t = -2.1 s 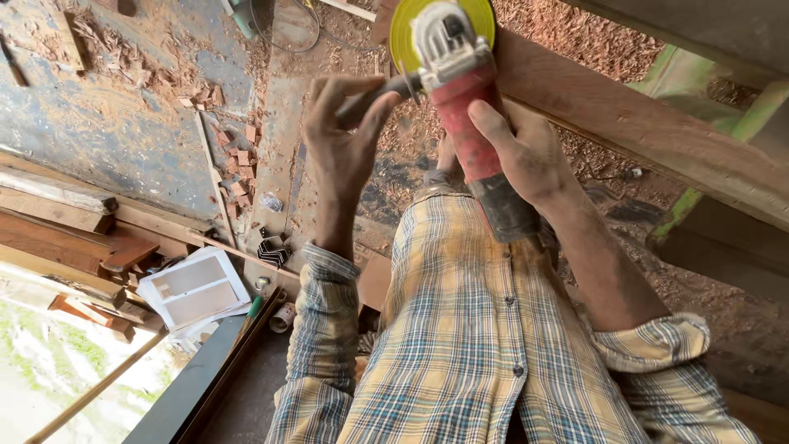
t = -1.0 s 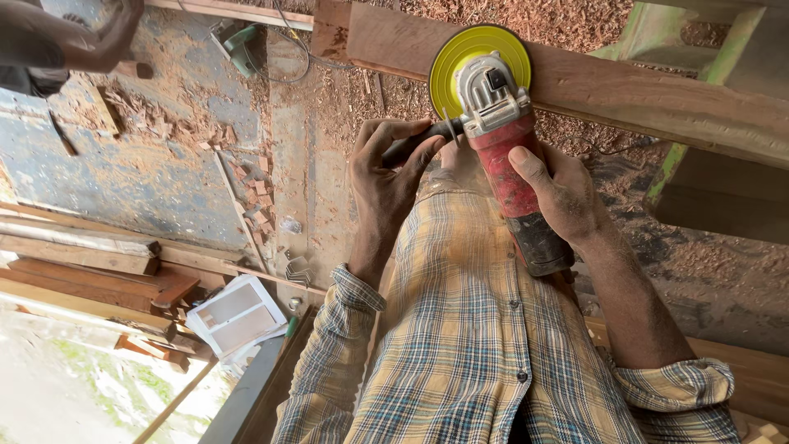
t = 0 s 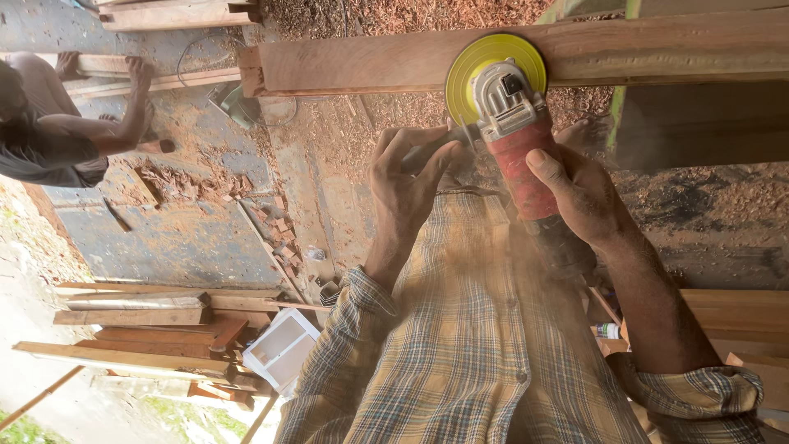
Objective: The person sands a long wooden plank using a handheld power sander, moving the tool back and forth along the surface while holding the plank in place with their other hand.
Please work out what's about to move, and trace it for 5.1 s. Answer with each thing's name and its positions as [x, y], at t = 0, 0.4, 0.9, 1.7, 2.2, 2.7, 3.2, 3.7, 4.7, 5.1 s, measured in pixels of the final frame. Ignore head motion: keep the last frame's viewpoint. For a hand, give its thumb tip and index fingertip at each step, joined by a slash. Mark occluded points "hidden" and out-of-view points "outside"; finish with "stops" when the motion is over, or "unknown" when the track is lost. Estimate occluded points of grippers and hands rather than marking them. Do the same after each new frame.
red angle grinder with yellow sanding disc: [519, 146] [545, 148] [631, 144] [737, 124] [675, 128] [605, 138] [478, 145] [321, 131] [571, 151] [679, 142]
left hand: [457, 151]/[443, 133] [482, 145]/[471, 127] [567, 132]/[556, 110] [668, 112]/[652, 91] [607, 128]/[589, 107] [546, 146]/[525, 130] [417, 160]/[406, 152] [266, 164]/[255, 155] [510, 159]/[495, 144] [612, 141]/[599, 121]
right hand: [536, 156]/[516, 157] [563, 160]/[543, 151] [650, 159]/[612, 156] [762, 139]/[707, 139] [702, 139]/[650, 137] [627, 149]/[596, 159] [502, 162]/[493, 175] [330, 148]/[345, 144] [595, 166]/[569, 165] [705, 160]/[656, 163]

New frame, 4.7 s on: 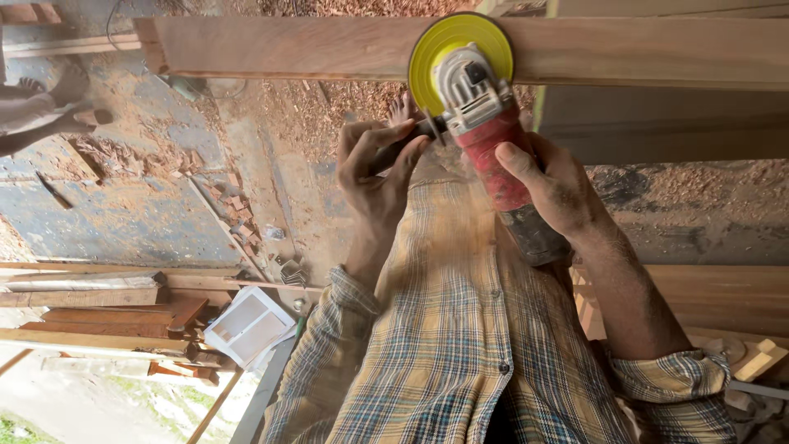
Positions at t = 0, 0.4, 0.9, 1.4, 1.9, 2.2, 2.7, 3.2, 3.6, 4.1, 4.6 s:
red angle grinder with yellow sanding disc: [487, 132] [594, 118] [628, 112] [664, 106] [744, 86] outside outside [659, 75] [557, 85] [373, 93] [306, 126]
left hand: [423, 144]/[408, 128] [524, 120]/[509, 99] [560, 107]/[545, 86] [596, 94]/[581, 73] [679, 72]/[661, 52] [740, 70]/[723, 47] outside/[784, 25] [585, 90]/[562, 73] [489, 111]/[468, 98] [321, 124]/[308, 120] [259, 150]/[246, 150]
right hand: [508, 148]/[493, 146] [619, 136]/[580, 140] [648, 127]/[611, 120] [687, 125]/[643, 120] [765, 106]/[701, 118] outside/[760, 122] outside [679, 93]/[652, 101] [573, 94]/[569, 100] [381, 111]/[392, 109] [314, 147]/[333, 127]

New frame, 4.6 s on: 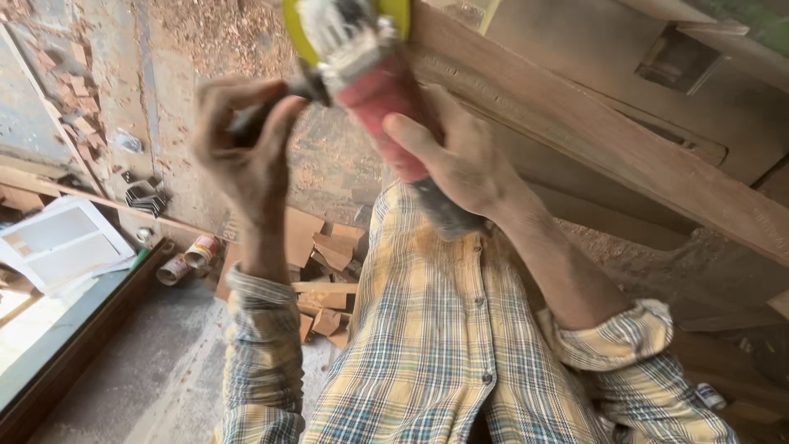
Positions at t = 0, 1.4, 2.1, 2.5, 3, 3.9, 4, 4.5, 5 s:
red angle grinder with yellow sanding disc: [374, 89] [638, 166] [732, 180] [728, 202] [618, 178] [656, 205] [677, 208] [739, 201] [742, 201]
left hand: [293, 96]/[273, 89] [573, 157]/[559, 135] [681, 160]/[666, 138] [675, 171]/[662, 149] [548, 153]/[536, 130] [584, 197]/[569, 178] [616, 204]/[598, 185] [680, 197]/[663, 178] [683, 196]/[668, 178]
right hand: [395, 125]/[396, 99] [648, 196]/[615, 171] [735, 210]/[688, 183] [730, 239]/[689, 206] [634, 218]/[592, 207] [679, 251]/[628, 236] [689, 239]/[654, 227] [750, 227]/[708, 221] [754, 227]/[710, 216]

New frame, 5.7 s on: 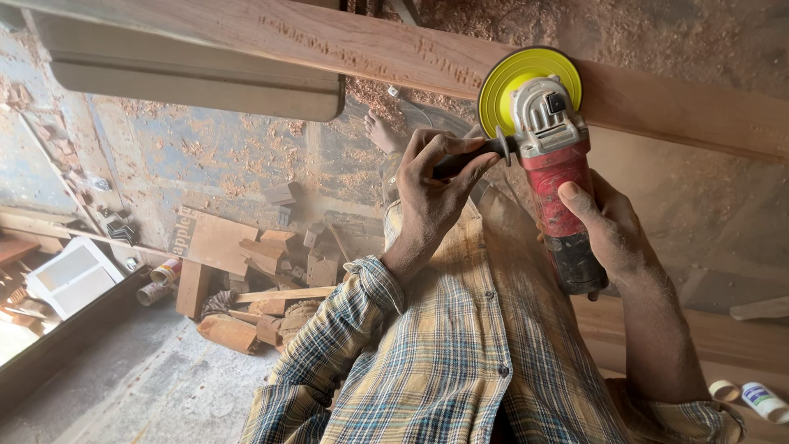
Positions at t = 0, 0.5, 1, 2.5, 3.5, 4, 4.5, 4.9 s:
red angle grinder with yellow sanding disc: [555, 163] [586, 169] [649, 186] outside [700, 129] [670, 124] [644, 127] [637, 133]
left hand: [492, 161]/[476, 148] [528, 161]/[516, 139] [599, 168]/[590, 147] [771, 122]/outside [707, 60]/[714, 19] [670, 69]/[666, 25] [639, 72]/[638, 34] [628, 72]/[632, 33]
right hand: [568, 185]/[550, 179] [599, 193]/[574, 184] [651, 212]/[621, 200] [755, 245]/[743, 207] [685, 172]/[648, 153] [650, 169]/[617, 152] [619, 172]/[597, 157] [623, 176]/[596, 158]

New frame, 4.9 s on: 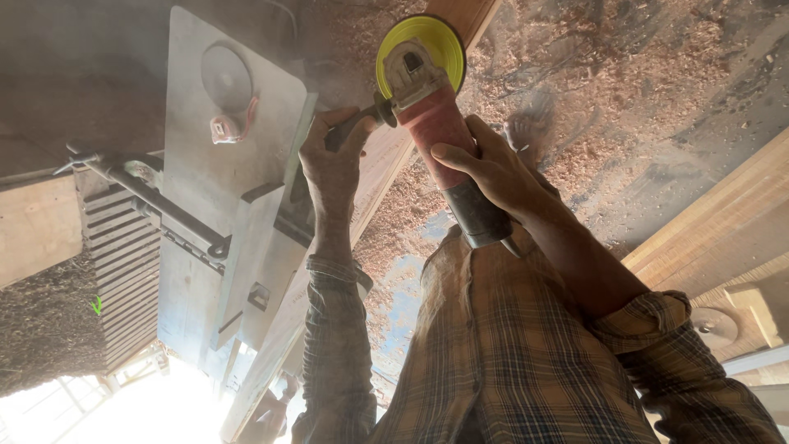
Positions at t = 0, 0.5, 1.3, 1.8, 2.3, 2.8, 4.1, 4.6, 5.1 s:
red angle grinder with yellow sanding disc: [428, 111] [429, 111] [424, 111] [426, 113] [426, 122] [424, 134] [397, 160] [403, 212] [459, 221]
left hand: [370, 122]/[353, 111] [372, 122]/[355, 112] [369, 125]/[353, 115] [372, 129]/[357, 121] [370, 140]/[357, 132] [368, 152]/[355, 146] [349, 182]/[336, 180] [374, 249]/[363, 244] [427, 265]/[419, 259]
right hand: [433, 150]/[442, 143] [440, 148]/[447, 143] [435, 140]/[436, 141] [439, 142]/[441, 143] [440, 149]/[440, 152] [439, 166]/[441, 164] [416, 185]/[419, 182] [413, 231]/[428, 237] [474, 205]/[490, 211]

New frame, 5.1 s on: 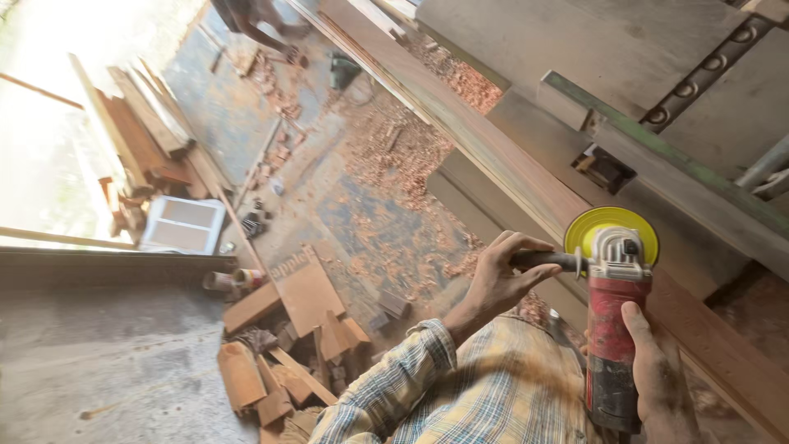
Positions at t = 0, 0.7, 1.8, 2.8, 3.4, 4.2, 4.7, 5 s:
red angle grinder with yellow sanding disc: [616, 298] [493, 170] [538, 190] [567, 201] [587, 204] [604, 210] [597, 206] [547, 182]
left hand: [555, 269]/[547, 249] [437, 171]/[428, 156] [487, 189]/[480, 179] [508, 195]/[503, 184] [525, 193]/[521, 180] [545, 196]/[541, 181] [538, 195]/[532, 180] [494, 179]/[487, 170]
right hand: [631, 307]/[605, 307] [506, 175]/[500, 178] [544, 197]/[543, 189] [579, 215]/[573, 217] [598, 216]/[592, 219] [613, 223]/[601, 228] [603, 220]/[592, 220] [556, 197]/[548, 213]

